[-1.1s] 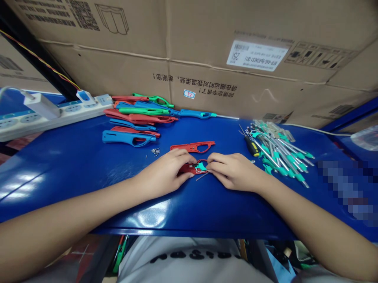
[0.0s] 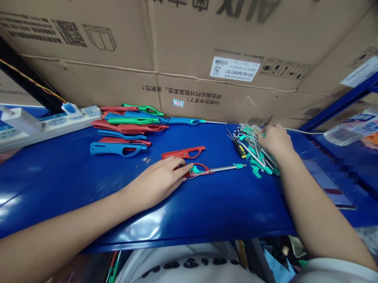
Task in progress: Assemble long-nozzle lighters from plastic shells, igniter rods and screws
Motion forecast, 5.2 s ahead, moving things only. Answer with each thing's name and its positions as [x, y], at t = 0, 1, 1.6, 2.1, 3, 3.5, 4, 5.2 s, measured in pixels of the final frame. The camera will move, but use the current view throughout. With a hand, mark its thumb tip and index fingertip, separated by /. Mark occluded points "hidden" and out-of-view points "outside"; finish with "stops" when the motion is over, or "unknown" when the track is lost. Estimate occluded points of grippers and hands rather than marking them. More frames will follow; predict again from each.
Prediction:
red lighter body with metal nozzle: [194, 171] [187, 174] [187, 173] [190, 173] stops
small clear gas tank: hidden [181, 156] [182, 156] [186, 163] [188, 168] stops
left hand: [185, 177]/[194, 168] [188, 159]/[195, 158] [189, 156]/[189, 162] [189, 163]/[192, 170] [190, 167]/[189, 178] [191, 168]/[191, 178] stops
right hand: [255, 132]/[261, 135] [193, 166]/[195, 165] [196, 176]/[195, 177] [195, 166]/[197, 168] [196, 168]/[196, 170] [196, 169]/[197, 171] [195, 169]/[196, 172] [197, 166]/[200, 169]

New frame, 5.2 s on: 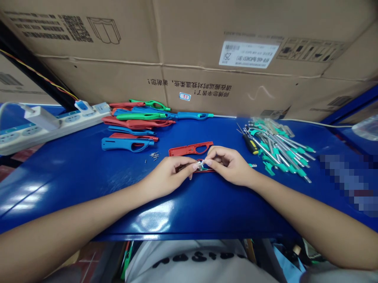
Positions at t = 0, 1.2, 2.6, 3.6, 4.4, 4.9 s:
small clear gas tank: [197, 165] [198, 165] [198, 165] [198, 164] [184, 163] [186, 164]
left hand: [200, 165]/[199, 175] [200, 166]/[196, 178] [201, 165]/[200, 174] [200, 165]/[202, 172] [190, 168]/[191, 164] [186, 168]/[188, 167]
right hand: [205, 162]/[208, 165] [204, 163]/[207, 166] [203, 163]/[206, 167] [202, 164]/[206, 168] [206, 153]/[208, 161] [206, 155]/[206, 160]

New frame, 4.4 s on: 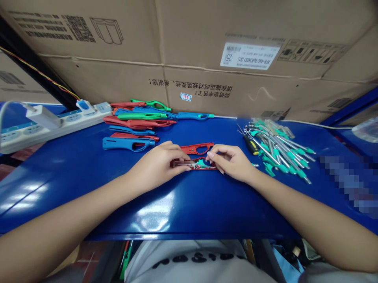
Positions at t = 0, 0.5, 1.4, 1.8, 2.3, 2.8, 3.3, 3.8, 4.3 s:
left hand: [191, 168]/[191, 164] [186, 168]/[188, 167] [184, 168]/[184, 167] [185, 169]/[184, 168] [186, 167]/[187, 168] [185, 168]/[187, 166] [193, 174]/[198, 169] [194, 174]/[202, 170] [192, 172]/[203, 169]
right hand: [207, 153]/[209, 161] [207, 155]/[207, 161] [205, 177]/[192, 171] [205, 176]/[192, 170] [204, 181]/[193, 173] [214, 164]/[204, 159] [214, 165]/[212, 165] [212, 164]/[211, 164] [217, 155]/[214, 154]

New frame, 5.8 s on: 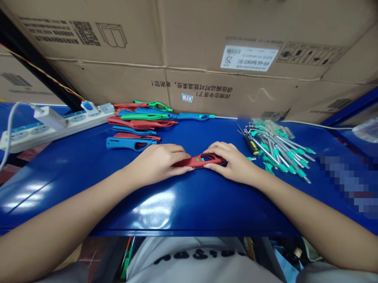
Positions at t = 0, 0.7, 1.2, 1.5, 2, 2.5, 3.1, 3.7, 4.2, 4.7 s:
red lighter body with metal nozzle: [197, 165] [196, 165] [196, 165] [197, 160] [199, 154] [204, 169] [198, 166] [194, 156] [186, 152] [186, 149]
red plastic shell half: [196, 161] [195, 162] [195, 162] [195, 158] [198, 152] [203, 169] [197, 165] [193, 155] [185, 152] [185, 149]
left hand: [190, 169]/[189, 162] [187, 170]/[187, 163] [183, 169]/[186, 164] [191, 165]/[189, 160] [192, 160]/[194, 150] [194, 175]/[204, 159] [197, 176]/[201, 163] [192, 163]/[195, 154] [185, 157]/[184, 152] [183, 154]/[183, 148]
right hand: [205, 165]/[202, 157] [205, 168]/[202, 158] [207, 168]/[201, 156] [207, 164]/[205, 158] [211, 157]/[209, 156] [215, 153]/[219, 162] [213, 167]/[205, 162] [214, 156]/[208, 153] [217, 150]/[216, 135] [218, 147]/[214, 144]

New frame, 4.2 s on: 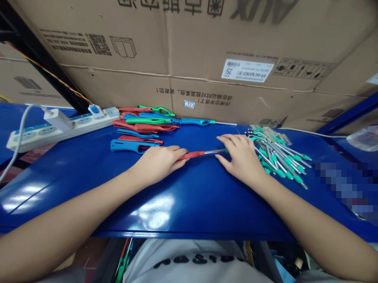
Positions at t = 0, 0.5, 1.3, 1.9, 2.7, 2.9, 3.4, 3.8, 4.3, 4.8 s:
red lighter body with metal nozzle: [188, 156] [188, 153] [194, 167] [194, 171] [197, 171] [198, 169] [199, 168] [199, 167] [198, 163] [198, 163]
red plastic shell half: [187, 156] [187, 152] [193, 166] [193, 170] [196, 171] [197, 168] [198, 167] [198, 166] [196, 163] [197, 163]
left hand: [187, 160]/[186, 155] [185, 158]/[185, 152] [197, 171]/[184, 179] [200, 176]/[186, 187] [195, 175]/[193, 175] [196, 173]/[199, 166] [193, 173]/[200, 163] [192, 171]/[197, 157] [187, 168]/[193, 159] [181, 169]/[192, 161]
right hand: [217, 154]/[217, 140] [219, 152]/[215, 149] [214, 166]/[210, 167] [216, 170]/[208, 171] [211, 171]/[211, 172] [211, 170]/[213, 169] [211, 169]/[209, 166] [213, 166]/[217, 164] [232, 145]/[234, 149] [246, 149]/[250, 147]

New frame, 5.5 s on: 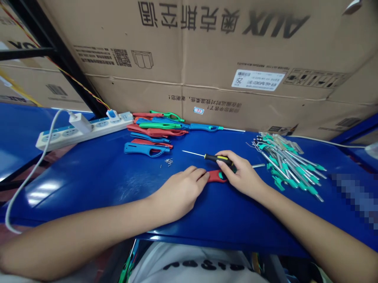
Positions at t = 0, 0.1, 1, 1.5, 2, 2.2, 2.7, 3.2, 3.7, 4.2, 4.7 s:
black and yellow screwdriver: [216, 159] [209, 161] [192, 156] [234, 139] [234, 140] [234, 141] [233, 143] [230, 145] [212, 132] [214, 139] [211, 143]
small metal screw: hidden hidden [161, 160] [205, 158] [206, 162] [206, 163] [206, 166] [206, 170] [203, 167] stops
left hand: [197, 185]/[210, 178] [201, 190]/[213, 181] [209, 192]/[216, 185] [208, 169]/[206, 157] [206, 165]/[207, 165] [207, 167]/[207, 166] [208, 170]/[208, 170] [209, 173]/[208, 172] [207, 168]/[205, 168] [204, 180]/[206, 166] [202, 178]/[207, 171]
right hand: [220, 162]/[216, 158] [216, 165]/[211, 160] [198, 153]/[196, 152] [245, 120]/[238, 132] [242, 123]/[235, 135] [241, 123]/[235, 135] [240, 126]/[234, 136] [234, 131]/[228, 134] [202, 138]/[202, 113] [205, 144]/[204, 124] [204, 149]/[201, 131]

